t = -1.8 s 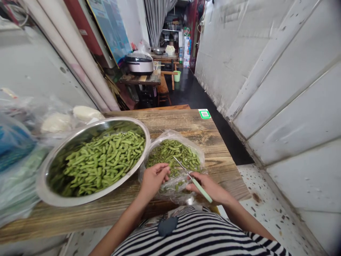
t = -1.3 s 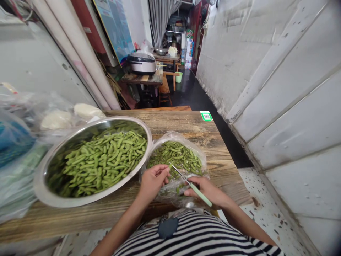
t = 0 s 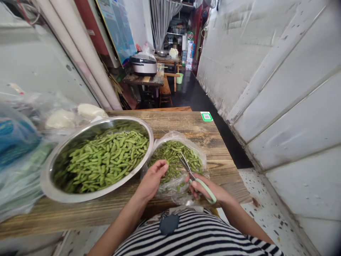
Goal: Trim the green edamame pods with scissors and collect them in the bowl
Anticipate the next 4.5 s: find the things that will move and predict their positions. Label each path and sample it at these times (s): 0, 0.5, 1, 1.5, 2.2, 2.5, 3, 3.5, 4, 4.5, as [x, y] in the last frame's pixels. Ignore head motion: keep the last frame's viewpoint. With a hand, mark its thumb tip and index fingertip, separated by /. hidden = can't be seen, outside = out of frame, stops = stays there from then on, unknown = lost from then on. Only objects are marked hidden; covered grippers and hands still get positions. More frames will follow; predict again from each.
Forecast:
scissors with pale green handles: [195, 179] [191, 183] [191, 182] [193, 179] [189, 183] [188, 182] [189, 183] [189, 182] [195, 174] [193, 179]
green edamame pod: [167, 164] [170, 169] [172, 171] hidden hidden hidden hidden hidden hidden hidden
left hand: [170, 165]/[168, 164] [171, 167]/[166, 170] [176, 170]/[172, 173] [152, 160]/[151, 152] [173, 168]/[171, 169] [173, 169]/[169, 168] [170, 165]/[166, 167] [169, 167]/[164, 171] [165, 165]/[171, 163] [171, 164]/[173, 162]
right hand: [192, 183]/[188, 184] [186, 189]/[184, 189] [184, 189]/[185, 191] [186, 184]/[185, 181] [182, 189]/[186, 192] [181, 189]/[185, 189] [182, 187]/[182, 189] [181, 187]/[186, 190] [188, 176]/[188, 179] [186, 184]/[188, 185]

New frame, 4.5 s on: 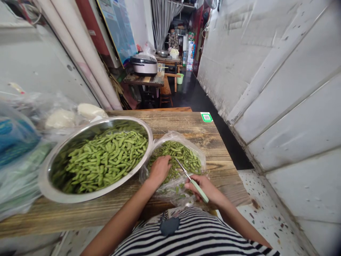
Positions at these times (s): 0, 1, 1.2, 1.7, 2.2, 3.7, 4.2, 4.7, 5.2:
scissors with pale green handles: [191, 180] [191, 180] [191, 180] [191, 178] [191, 179] [202, 175] [194, 177] [194, 178] [194, 180]
green edamame pod: hidden hidden hidden hidden hidden [179, 155] [176, 163] [175, 164] [167, 160]
left hand: [170, 164]/[172, 162] [174, 165]/[174, 164] [174, 164]/[174, 164] [172, 162]/[173, 159] [173, 164]/[174, 169] [181, 158]/[181, 157] [178, 164]/[177, 163] [177, 165]/[177, 164] [171, 161]/[168, 162]
right hand: [184, 185]/[187, 186] [186, 186]/[190, 186] [186, 186]/[189, 187] [184, 186]/[186, 180] [185, 186]/[188, 182] [196, 178]/[198, 180] [188, 183]/[188, 181] [187, 184]/[192, 186] [188, 183]/[187, 186]

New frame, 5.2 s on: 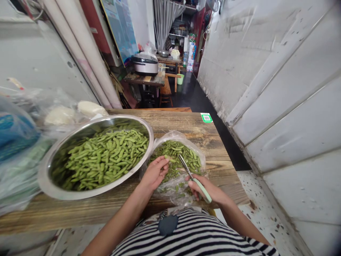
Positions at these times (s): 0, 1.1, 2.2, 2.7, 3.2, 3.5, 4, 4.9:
scissors with pale green handles: [193, 179] [191, 179] [194, 177] [190, 177] [187, 180] stops
right hand: [188, 182]/[187, 185] [184, 185]/[186, 186] [187, 180]/[189, 182] [184, 183]/[187, 180] [179, 185]/[182, 186] [180, 182]/[181, 187] [180, 182]/[182, 184] [182, 186]/[184, 173]

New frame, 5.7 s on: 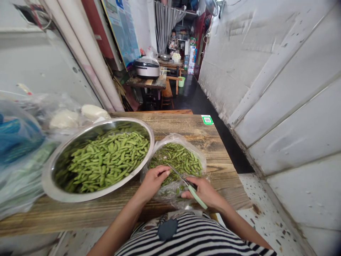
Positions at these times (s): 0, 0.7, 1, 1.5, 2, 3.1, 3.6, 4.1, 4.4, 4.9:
scissors with pale green handles: [189, 186] [196, 177] [197, 179] [192, 180] [191, 178] [189, 180] [193, 179] [191, 179] [190, 179] [188, 180]
green edamame pod: hidden hidden hidden [173, 166] [168, 165] [162, 166] hidden hidden hidden hidden
left hand: [170, 172]/[172, 171] [172, 168]/[176, 166] [176, 166]/[178, 168] [177, 166]/[176, 166] [171, 165]/[168, 165] [167, 166]/[165, 164] [167, 159]/[169, 157] [175, 160]/[174, 160] [174, 163]/[173, 162] [173, 164]/[171, 167]
right hand: [182, 195]/[183, 188] [190, 182]/[190, 181] [191, 184]/[191, 184] [186, 187]/[187, 187] [183, 183]/[184, 183] [182, 185]/[185, 188] [186, 183]/[188, 185] [186, 186]/[185, 184] [184, 186]/[184, 184] [181, 188]/[182, 185]

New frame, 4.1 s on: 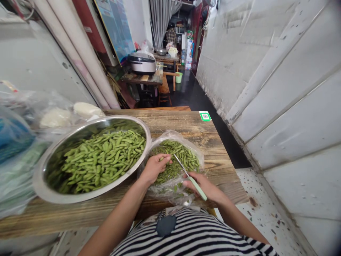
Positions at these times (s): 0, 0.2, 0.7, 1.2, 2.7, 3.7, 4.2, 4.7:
green edamame pod: [166, 158] [164, 161] [163, 163] [162, 164] [160, 164] hidden hidden hidden
left hand: [172, 157]/[171, 158] [171, 161]/[171, 160] [170, 162]/[169, 164] [170, 162]/[169, 168] [169, 162]/[165, 163] [146, 155]/[146, 144] [167, 155]/[170, 155] [171, 160]/[168, 158]
right hand: [183, 183]/[183, 181] [181, 183]/[182, 181] [179, 186]/[180, 182] [177, 191]/[179, 182] [179, 183]/[177, 183] [183, 180]/[184, 179] [187, 181]/[187, 180] [181, 183]/[181, 180]

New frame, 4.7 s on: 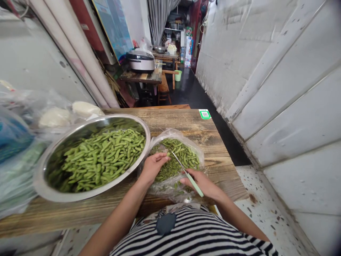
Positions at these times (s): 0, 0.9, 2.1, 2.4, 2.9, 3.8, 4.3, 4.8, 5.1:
left hand: [170, 158]/[168, 156] [165, 158]/[162, 158] [162, 163]/[163, 161] [166, 163]/[169, 163] [172, 163]/[169, 163] [168, 161]/[168, 160] [168, 163]/[168, 162] [110, 140]/[105, 134] [156, 160]/[161, 149]
right hand: [181, 180]/[181, 178] [179, 179]/[177, 179] [179, 180]/[181, 179] [181, 180]/[183, 180] [183, 183]/[184, 183] [180, 181]/[180, 179] [174, 184]/[179, 186] [182, 179]/[184, 179] [185, 179]/[186, 180]

